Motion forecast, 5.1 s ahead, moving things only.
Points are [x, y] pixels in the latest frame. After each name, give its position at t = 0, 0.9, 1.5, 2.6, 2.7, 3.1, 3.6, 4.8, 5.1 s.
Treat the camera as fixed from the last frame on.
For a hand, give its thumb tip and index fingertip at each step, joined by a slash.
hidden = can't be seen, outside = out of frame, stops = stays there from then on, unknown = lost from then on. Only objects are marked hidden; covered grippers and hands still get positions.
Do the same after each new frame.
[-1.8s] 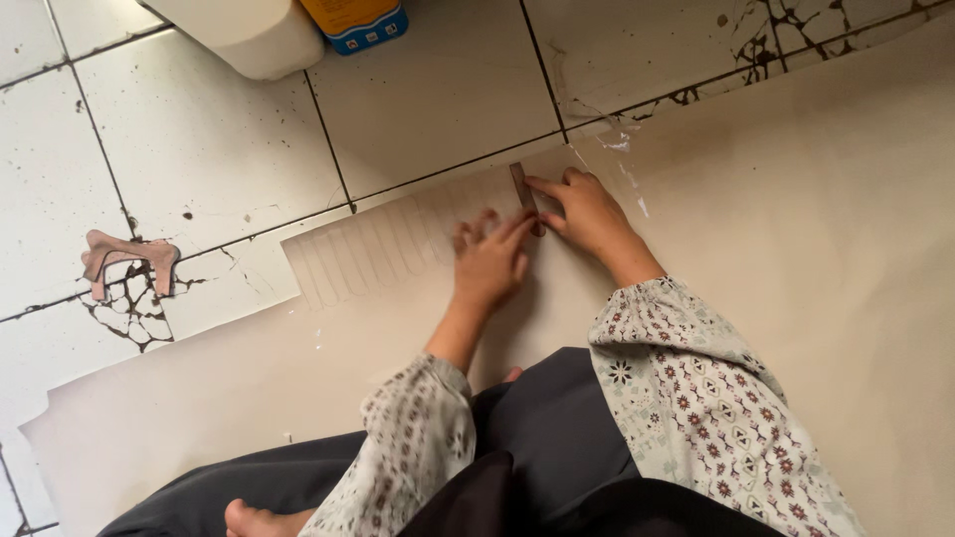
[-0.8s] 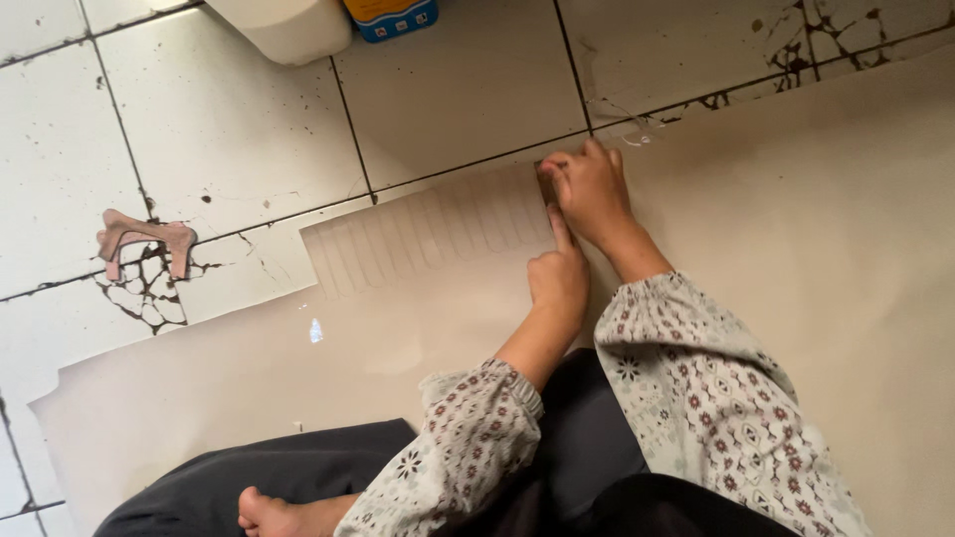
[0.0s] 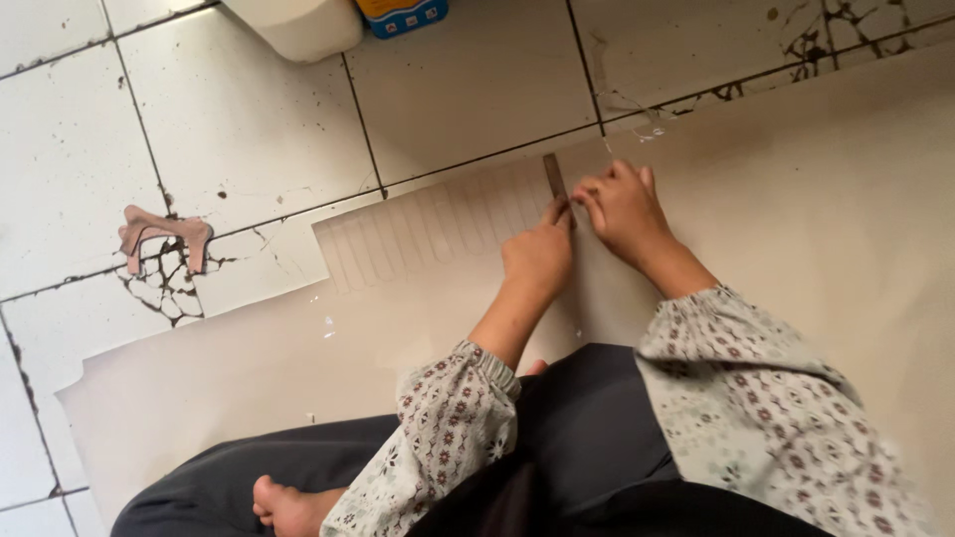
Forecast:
narrow brown template strip: [558, 188] [561, 199] [573, 171] [570, 190] stops
thin white pen: [609, 151] hidden hidden hidden hidden hidden [634, 141] [617, 160] [613, 164]
left hand: [559, 238]/[566, 210] [532, 228]/[529, 189] [551, 231]/[550, 188] [551, 233]/[566, 197] [550, 234]/[566, 197] [564, 244]/[578, 206] [595, 254]/[585, 215] [581, 255]/[575, 205] [561, 236]/[580, 216]
right hand: [578, 195]/[577, 197] [568, 207]/[562, 190] [581, 192]/[591, 182] [587, 220]/[574, 169] [586, 221]/[575, 170] [587, 216]/[575, 169] [622, 157]/[623, 161] [583, 153]/[580, 152] [607, 204]/[602, 208]

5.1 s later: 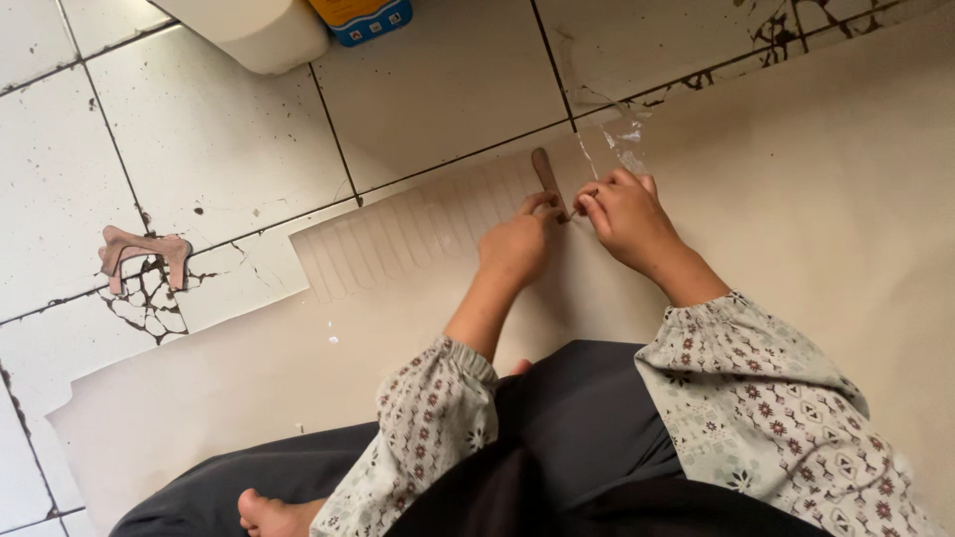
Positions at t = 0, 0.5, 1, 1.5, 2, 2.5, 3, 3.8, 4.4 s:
narrow brown template strip: [549, 183] [548, 186] [571, 172] [563, 184] [562, 183] [561, 179] [555, 180] [563, 177] [567, 179]
left hand: [541, 233]/[560, 213] [528, 216]/[549, 201] [560, 227]/[549, 179] [552, 226]/[552, 184] [547, 226]/[552, 182] [560, 233]/[566, 195] [586, 263]/[586, 267] [577, 249]/[571, 196] [563, 232]/[578, 197]
right hand: [585, 200]/[580, 204] [574, 186]/[567, 179] [575, 178]/[582, 173] [580, 205]/[562, 162] [578, 205]/[562, 162] [580, 195]/[569, 161] [569, 198]/[571, 207] [560, 142]/[557, 144] [592, 188]/[589, 190]

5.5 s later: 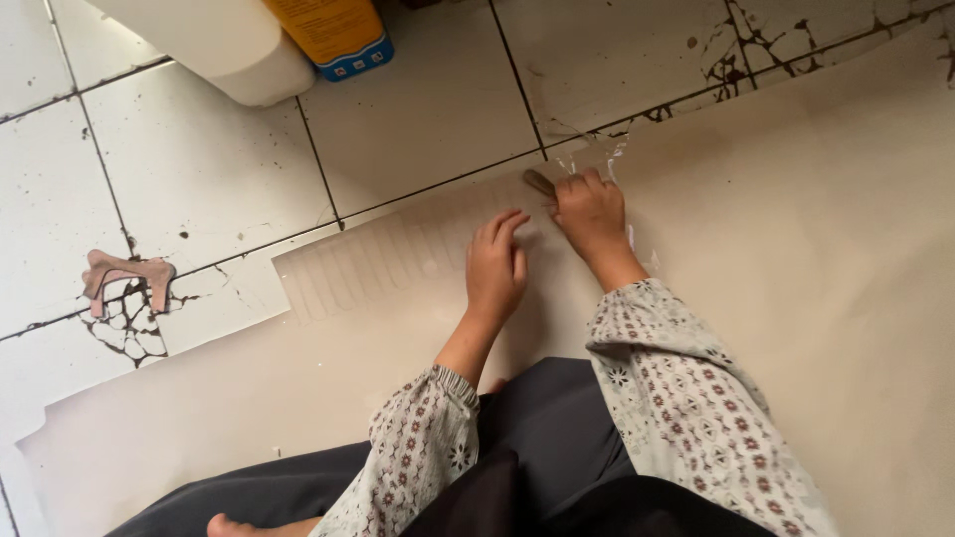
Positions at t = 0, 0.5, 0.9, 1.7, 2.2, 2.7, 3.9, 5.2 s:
left hand: [518, 249]/[527, 217] [538, 251]/[548, 210] [534, 251]/[545, 208] [537, 256]/[553, 210] [580, 269]/[563, 228] [586, 280]/[580, 272] [553, 262]/[560, 212] [552, 264]/[559, 214]
right hand: [556, 201]/[563, 194] [569, 225]/[558, 185] [565, 226]/[554, 186] [569, 224]/[554, 185] [578, 201]/[573, 203] [560, 207]/[558, 211] [581, 199]/[577, 206] [568, 178]/[562, 178]

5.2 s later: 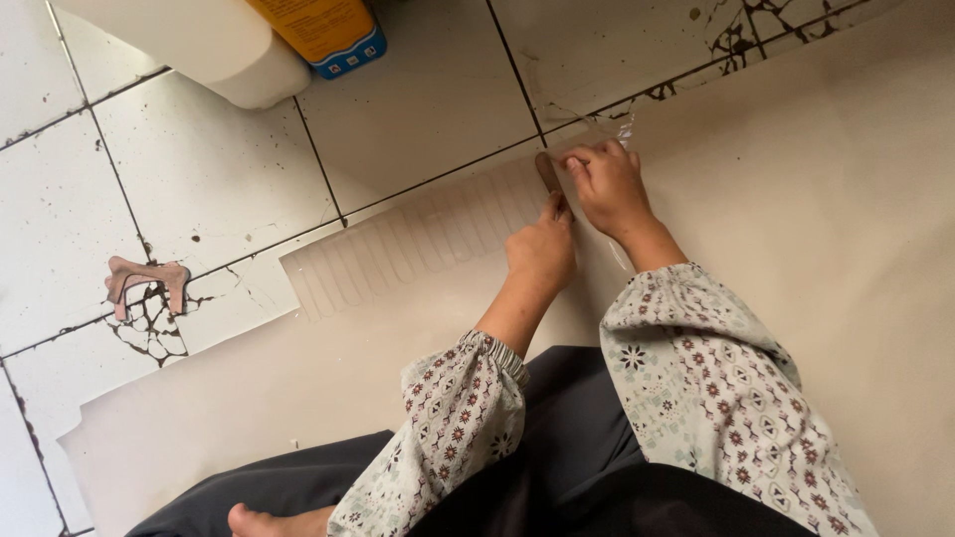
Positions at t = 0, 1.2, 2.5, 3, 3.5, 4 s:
narrow brown template strip: [555, 186] [561, 187] [524, 190] [497, 234] [554, 144] [573, 190]
thin white pen: hidden hidden [508, 156] [494, 206] [543, 114] [586, 193]
left hand: [559, 250]/[563, 199] [521, 282]/[524, 244] [481, 228]/[478, 205] [439, 256]/[441, 223] [486, 284]/[471, 247] [513, 239]/[489, 217]
right hand: [571, 162]/[565, 162] [566, 196]/[570, 190] [528, 176]/[525, 148] [498, 233]/[494, 226] [554, 149]/[559, 141] [600, 216]/[597, 198]

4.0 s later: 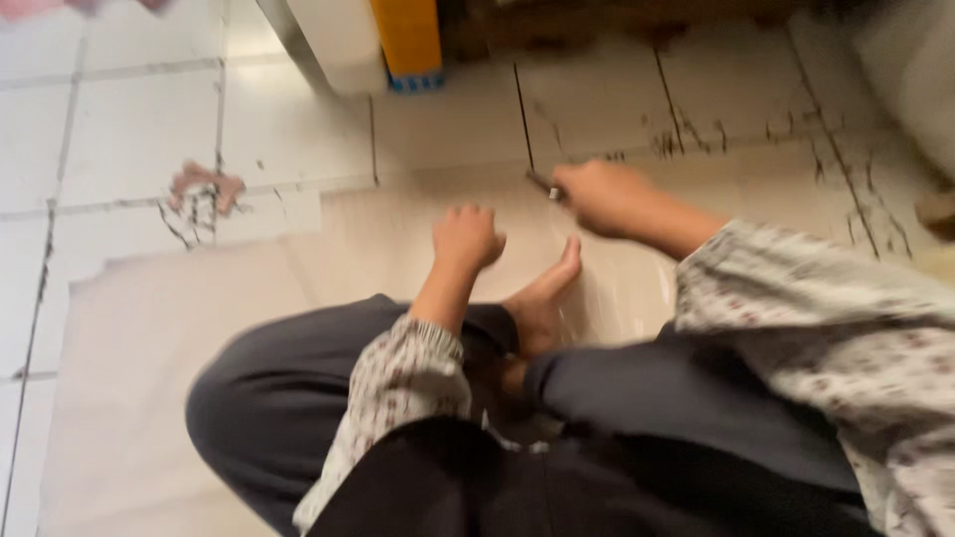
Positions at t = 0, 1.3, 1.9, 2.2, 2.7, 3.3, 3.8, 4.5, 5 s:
narrow brown template strip: [548, 188] [540, 222] [541, 223] [541, 223] [541, 223] [538, 233] [541, 238] [540, 227] [538, 222]
left hand: [499, 234]/[485, 218] [524, 260]/[533, 231] [524, 261]/[535, 230] [525, 259]/[536, 229] [524, 260]/[535, 228] [556, 286]/[540, 247] [560, 292]/[555, 294] [541, 268]/[543, 239] [526, 255]/[544, 249]
right hand: [562, 208]/[562, 199] [549, 251]/[542, 212] [549, 249]/[544, 213] [549, 248]/[544, 213] [550, 250]/[543, 211] [563, 201]/[563, 208] [548, 225]/[545, 229] [555, 195]/[550, 197] [554, 235]/[552, 234]

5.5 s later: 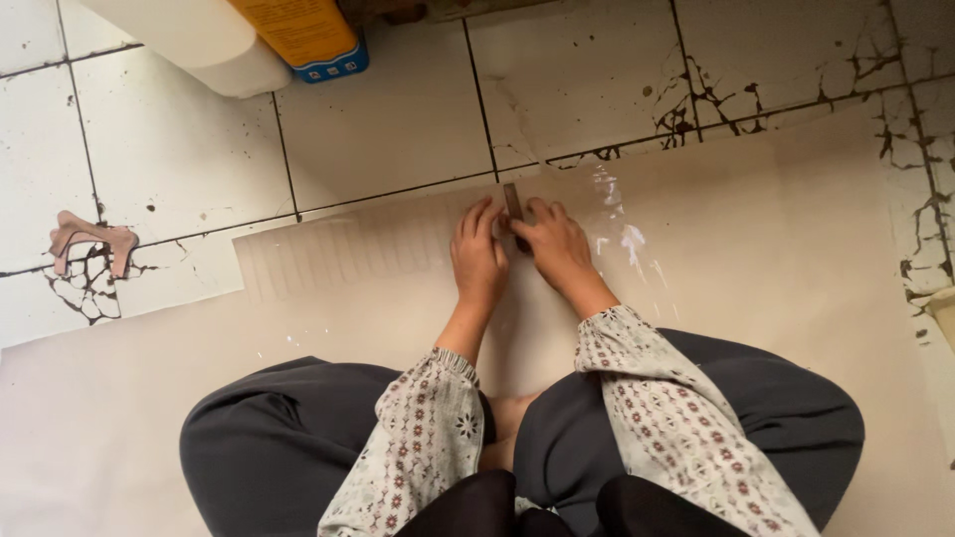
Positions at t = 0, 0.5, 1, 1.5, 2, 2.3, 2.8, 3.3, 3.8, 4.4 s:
narrow brown template strip: [516, 216] [540, 219] [531, 217] [532, 217] [531, 217] stops
left hand: [492, 240]/[497, 206] [515, 255]/[521, 218] [514, 253]/[523, 218] [515, 253]/[525, 218] [515, 253]/[524, 219] [515, 258]/[529, 230] [566, 273]/[555, 267] [571, 281]/[563, 260] [544, 275]/[536, 235] [529, 248]/[543, 239]
right hand: [531, 237]/[516, 221] [547, 221]/[556, 196] [539, 243]/[532, 197] [542, 243]/[532, 197] [542, 242]/[529, 197] [548, 240]/[532, 196] [548, 213]/[545, 219] [538, 214]/[539, 219] [542, 180]/[537, 186] [559, 226]/[553, 235]

